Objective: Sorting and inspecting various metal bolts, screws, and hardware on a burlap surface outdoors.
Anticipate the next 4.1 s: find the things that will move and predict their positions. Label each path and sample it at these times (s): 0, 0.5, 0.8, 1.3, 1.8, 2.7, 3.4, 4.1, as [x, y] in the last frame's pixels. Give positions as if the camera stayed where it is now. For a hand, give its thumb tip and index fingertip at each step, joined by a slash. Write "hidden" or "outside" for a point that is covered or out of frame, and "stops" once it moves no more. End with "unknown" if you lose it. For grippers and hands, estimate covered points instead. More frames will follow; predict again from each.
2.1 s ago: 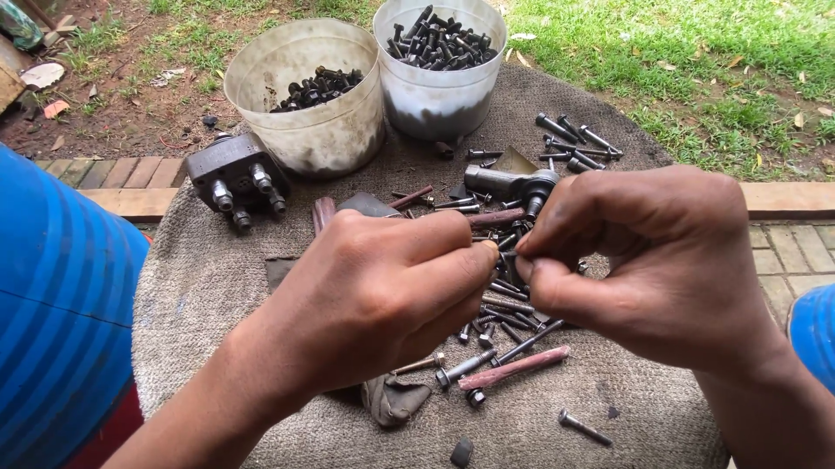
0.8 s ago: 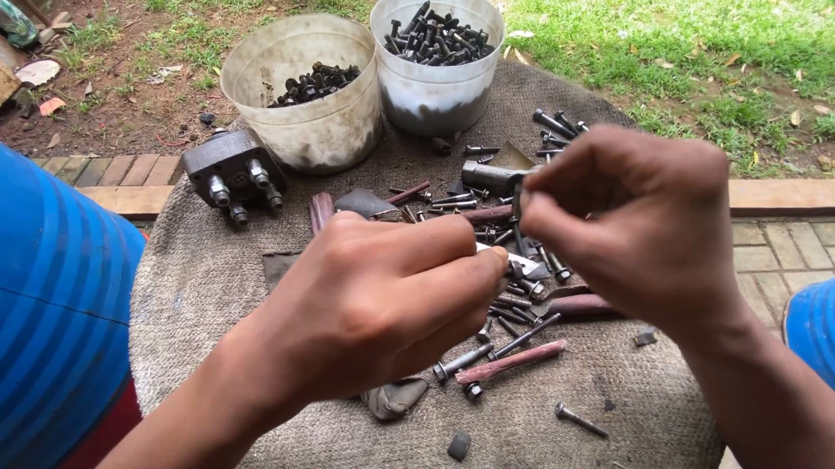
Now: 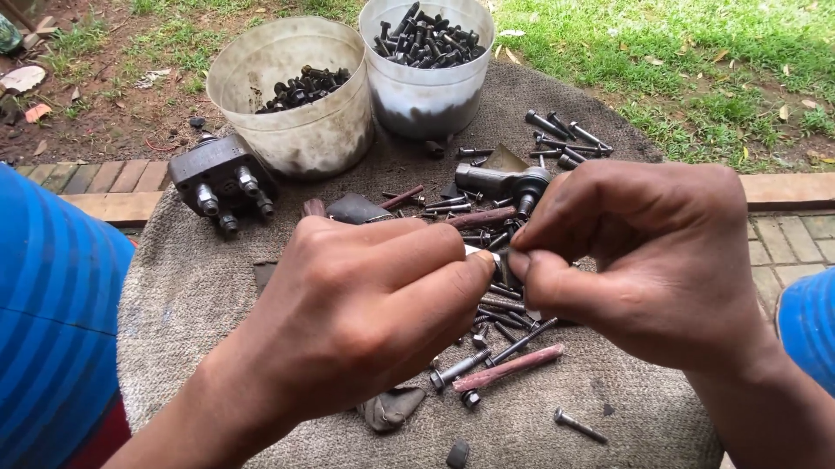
small dark bolt: [497, 262] [496, 260] [496, 258] [497, 260] [497, 261] hidden hidden [495, 228]
small piece of sandpaper: [509, 267] [517, 234] [519, 265] [517, 270] [510, 259] [530, 289] [529, 284] hidden
left hand: [479, 258]/[432, 300] [490, 273]/[468, 285] [478, 262]/[475, 250] [473, 260]/[457, 275] [479, 262]/[448, 288] [481, 287]/[492, 274] [491, 287]/[494, 269] [477, 236]/[483, 223]
right hand: [508, 254]/[521, 247] [516, 215]/[529, 211] [519, 252]/[545, 240] [520, 250]/[545, 241] [515, 238]/[532, 234] [533, 270]/[559, 261] [525, 263]/[547, 257] [491, 246]/[493, 222]

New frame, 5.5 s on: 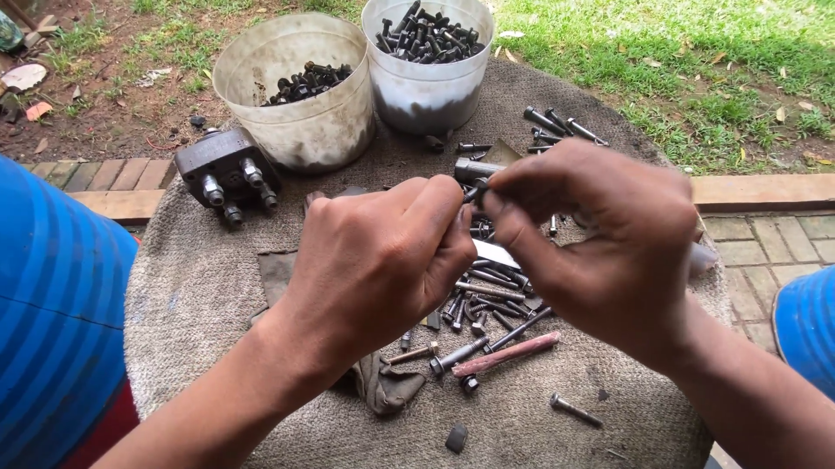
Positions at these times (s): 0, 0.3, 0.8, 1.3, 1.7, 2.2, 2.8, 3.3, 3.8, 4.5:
small dark bolt: [471, 194] [473, 209] [457, 204] [446, 210] hidden hidden hidden hidden hidden hidden
small piece of sandpaper: [481, 198] [475, 205] [464, 215] [454, 215] hidden hidden hidden hidden hidden hidden
left hand: [461, 208]/[431, 235] [462, 217]/[432, 235] [451, 226]/[411, 246] [437, 235]/[407, 245] [446, 247]/[431, 242] [446, 247]/[426, 241] [446, 248]/[429, 238] [445, 250]/[426, 242] [443, 244]/[424, 241] [441, 247]/[419, 246]
right hand: [485, 185]/[490, 190] [484, 211]/[485, 212] [464, 220]/[469, 209] [457, 218]/[451, 211] [460, 226]/[453, 234] [466, 234]/[452, 246] [467, 230]/[457, 239] [461, 228]/[448, 235] [457, 225]/[446, 229] [460, 238]/[449, 247]

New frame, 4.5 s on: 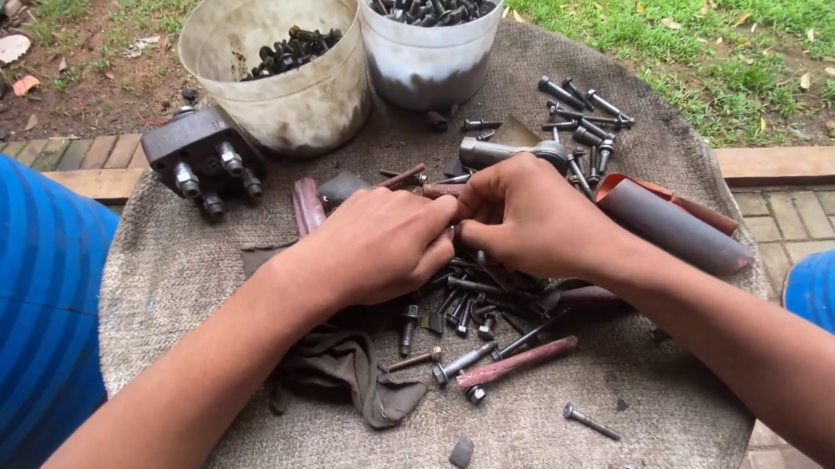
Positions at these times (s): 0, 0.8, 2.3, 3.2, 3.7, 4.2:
small dark bolt: hidden [450, 206] [464, 221] hidden hidden hidden
small piece of sandpaper: hidden [470, 220] [450, 236] hidden hidden hidden
left hand: [447, 240]/[423, 238] [436, 227]/[410, 224] [451, 268]/[486, 161] [453, 212]/[489, 163] [480, 233]/[511, 199] [493, 232]/[508, 188]
right hand: [468, 230]/[456, 240] [465, 221]/[465, 220] [461, 250]/[461, 232] [499, 214]/[491, 172] [483, 216]/[487, 225] [478, 206]/[487, 215]

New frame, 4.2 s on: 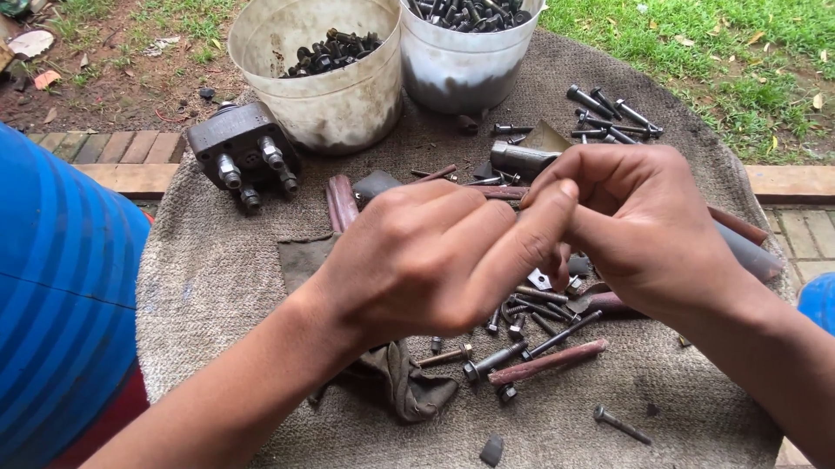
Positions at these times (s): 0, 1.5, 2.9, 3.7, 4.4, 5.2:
small dark bolt: hidden [508, 207] [462, 12] [510, 123] [513, 139] hidden
small piece of sandpaper: hidden [517, 209] hidden hidden [517, 147] hidden
left hand: [547, 225]/[565, 183] [501, 211]/[539, 141] [454, 49]/outside [503, 160]/[551, 54] [502, 165]/[563, 61] [521, 177]/[605, 109]
right hand: [523, 202]/[529, 212] [511, 228]/[529, 217] [512, 89]/[519, 86] [520, 120]/[506, 108] [531, 142]/[518, 129] [539, 139]/[536, 158]

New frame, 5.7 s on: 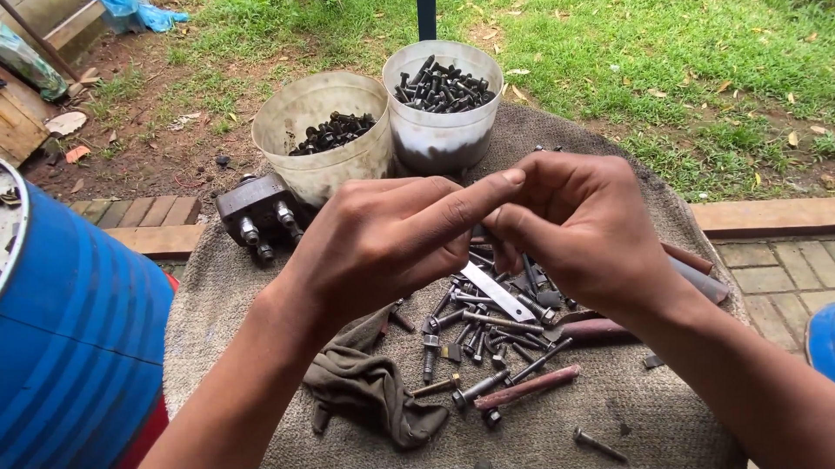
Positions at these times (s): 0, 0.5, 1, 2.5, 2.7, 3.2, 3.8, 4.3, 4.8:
left hand: [465, 216]/[511, 172] [475, 210]/[515, 170] [476, 221]/[514, 172] [474, 240]/[512, 183] [477, 257]/[513, 192] [472, 240]/[518, 186] [474, 238]/[525, 193] [475, 235]/[527, 191] [469, 236]/[522, 186]
right hand: [482, 213]/[486, 222] [488, 217]/[484, 221] [492, 217]/[506, 209] [490, 227]/[517, 211] [491, 224]/[524, 208] [490, 233]/[522, 215] [495, 236]/[520, 227] [497, 229]/[529, 211] [494, 224]/[519, 211]

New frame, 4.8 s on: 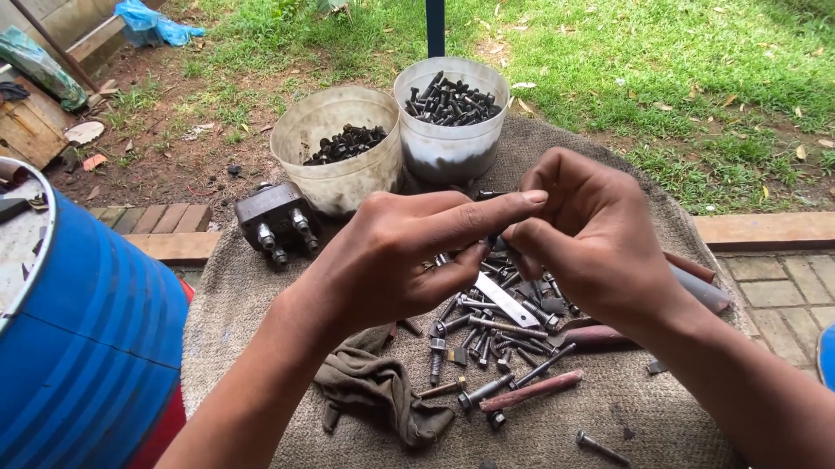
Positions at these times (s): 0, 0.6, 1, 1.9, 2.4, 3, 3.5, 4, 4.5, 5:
small dark bolt: [493, 241] [492, 239] [483, 231] [490, 232] [492, 236] [502, 228] [489, 223] hidden hidden hidden
small piece of sandpaper: [502, 244] [501, 242] [489, 246] [500, 245] [506, 233] [526, 219] hidden hidden hidden hidden
left hand: [478, 240]/[529, 192] [478, 242]/[529, 190] [477, 241]/[515, 184] [483, 241]/[527, 185] [481, 248]/[528, 190] [485, 249]/[527, 187] [484, 224]/[513, 175] [498, 233]/[527, 186] [484, 226]/[526, 183] [485, 223]/[523, 182]
right hand: [501, 229]/[525, 217] [501, 226]/[527, 212] [485, 236]/[512, 215] [497, 235]/[513, 224] [503, 226]/[525, 211] [537, 207]/[520, 213] [499, 241]/[485, 241] [503, 233]/[506, 258] [517, 222]/[509, 246] [516, 232]/[511, 240]

